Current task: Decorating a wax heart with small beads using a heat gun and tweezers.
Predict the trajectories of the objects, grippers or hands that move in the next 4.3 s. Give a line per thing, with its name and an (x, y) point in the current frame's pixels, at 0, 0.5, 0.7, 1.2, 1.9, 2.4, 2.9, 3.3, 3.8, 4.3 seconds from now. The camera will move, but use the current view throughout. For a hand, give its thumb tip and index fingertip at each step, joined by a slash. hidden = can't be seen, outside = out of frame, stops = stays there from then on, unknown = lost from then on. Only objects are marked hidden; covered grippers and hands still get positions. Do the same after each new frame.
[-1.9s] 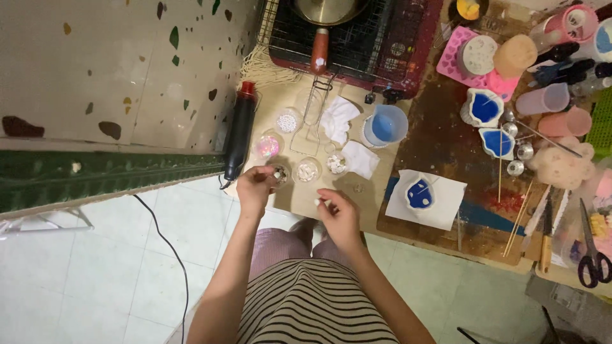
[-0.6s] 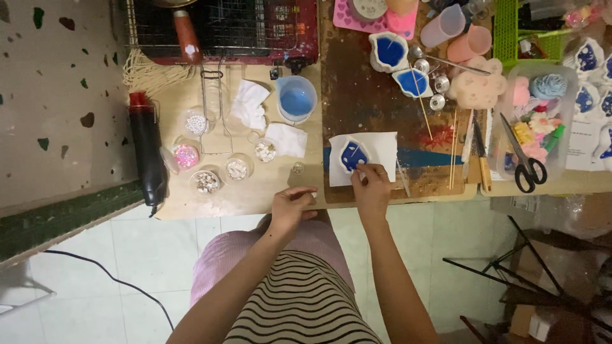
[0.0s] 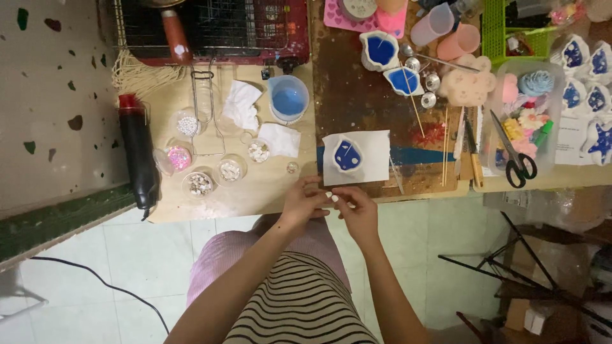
left hand: (326, 194)/(320, 179) (331, 177)/(329, 160) (317, 188)/(319, 178) (221, 228)/(224, 216) (198, 226)/(205, 222) (203, 121)/(205, 122) (175, 125)/(174, 127) (313, 169)/(314, 158) (341, 157)/(343, 149) (340, 181)/(342, 176)
right hand: (335, 197)/(334, 191) (359, 165)/(361, 159) (359, 158)/(361, 151) (360, 179)/(355, 167) (273, 193)/(272, 184) (291, 233)/(288, 226) (315, 229)/(313, 219) (333, 226)/(333, 217) (354, 237)/(355, 226) (355, 208)/(360, 194)

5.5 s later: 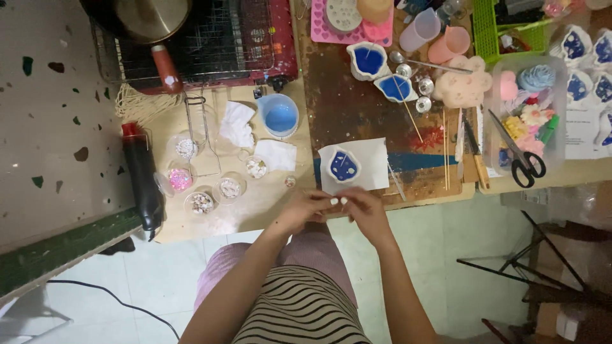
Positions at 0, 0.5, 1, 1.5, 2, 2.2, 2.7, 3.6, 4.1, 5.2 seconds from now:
small clear jar of pink sequins: (179, 178) (179, 178) (179, 178) (179, 178) (179, 178) (179, 178) (179, 178) (181, 162) (182, 159) (196, 168)
left hand: (330, 199)/(333, 198) (331, 207)/(337, 212) (168, 162)/(158, 153) (152, 176)/(146, 168) (144, 232)/(143, 226) (146, 233)/(145, 228) (163, 226)/(155, 219) (160, 179)/(154, 175) (160, 179)/(156, 177) (167, 212)/(152, 208)
right hand: (348, 201)/(341, 192) (336, 208)/(334, 206) (338, 188)/(333, 186) (367, 176)/(367, 170) (356, 153)/(353, 147) (357, 153)/(353, 147) (376, 143)/(378, 135) (204, 191)/(191, 178) (193, 182)/(189, 174) (358, 167)/(374, 169)

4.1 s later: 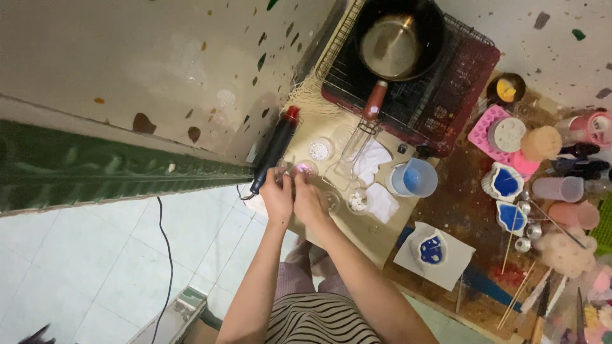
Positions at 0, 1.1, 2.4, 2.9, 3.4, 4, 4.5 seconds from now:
small clear jar of pink sequins: (305, 170) (311, 182) stops
left hand: (285, 175)/(283, 171) (276, 204)/(268, 192) (261, 213)/(254, 205) (256, 213)/(250, 207) (253, 214)/(248, 206) (248, 220)/(244, 214) (247, 222)/(244, 214)
right hand: (298, 191)/(299, 183) (432, 272)/(447, 284) (440, 274)/(453, 273) (439, 275)/(452, 276) (442, 269)/(455, 270) (376, 262)/(384, 249) (365, 251)/(376, 232)

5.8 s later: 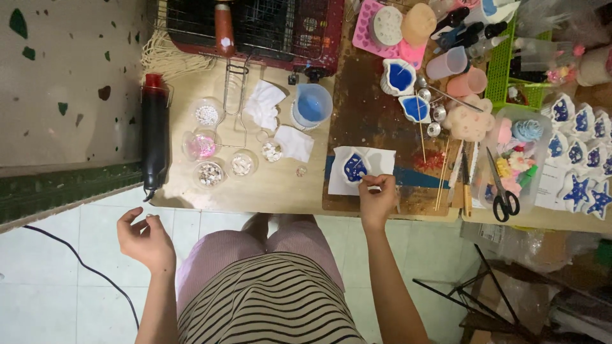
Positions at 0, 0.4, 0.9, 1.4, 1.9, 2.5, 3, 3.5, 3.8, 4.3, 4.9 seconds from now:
left hand: (150, 217)/(141, 212) (147, 219)/(139, 214) (149, 220)/(141, 214) (149, 223)/(141, 217) (150, 218)/(143, 212) (155, 215)/(147, 210) (151, 219)/(143, 215) (150, 220)/(143, 215) (150, 221)/(143, 217) (149, 223)/(141, 219) (224, 204)/(221, 198)
right hand: (362, 182)/(374, 182) (366, 186)/(366, 179) (312, 192)/(312, 181) (300, 187)/(295, 171) (338, 186)/(342, 181) (353, 168)/(365, 167) (371, 169)/(387, 167) (368, 171)/(385, 169) (368, 172)/(384, 171) (373, 179)/(382, 177) (434, 191)/(436, 189)

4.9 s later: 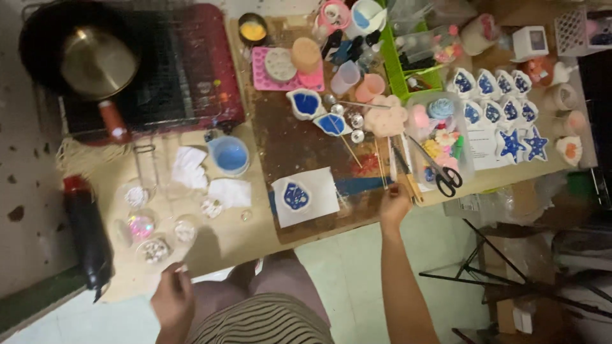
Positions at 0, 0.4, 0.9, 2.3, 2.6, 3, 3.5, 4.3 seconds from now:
thin wooden skewer: (382, 162) (382, 162) (390, 159) (363, 190) (320, 197) (316, 203) stops
left hand: (181, 271)/(176, 266) (264, 202)/(264, 192) (276, 182)/(278, 173) (277, 177)/(277, 170) (277, 192)/(292, 181) (276, 194)/(282, 190) (273, 197)/(273, 187) (284, 211)/(278, 199)
right hand: (388, 186)/(389, 184) (389, 180)/(391, 179) (384, 180)/(391, 175) (372, 204)/(373, 197) (323, 203)/(320, 197) (320, 207)/(321, 202) (320, 211)/(320, 207) (322, 204)/(321, 201)

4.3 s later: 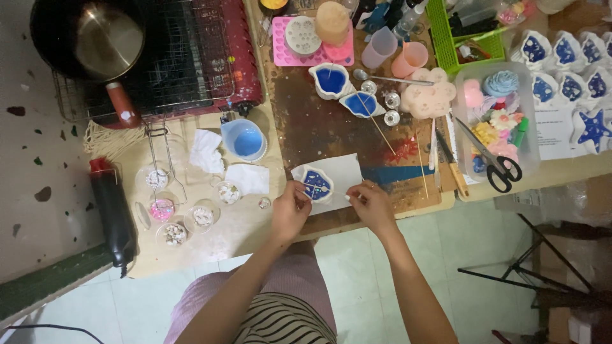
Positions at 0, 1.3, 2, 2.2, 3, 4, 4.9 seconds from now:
left hand: (308, 202)/(302, 188) (298, 193)/(298, 199) (305, 202)/(305, 202) (309, 203)/(308, 202) (305, 203)/(306, 206) (314, 204)/(312, 207) (311, 205)/(309, 204)
right hand: (349, 197)/(350, 193) (345, 197)/(345, 192) (346, 195)/(348, 192) (346, 194)/(348, 191) (347, 193)/(347, 191) (338, 200)/(339, 189) (339, 195)/(337, 190)

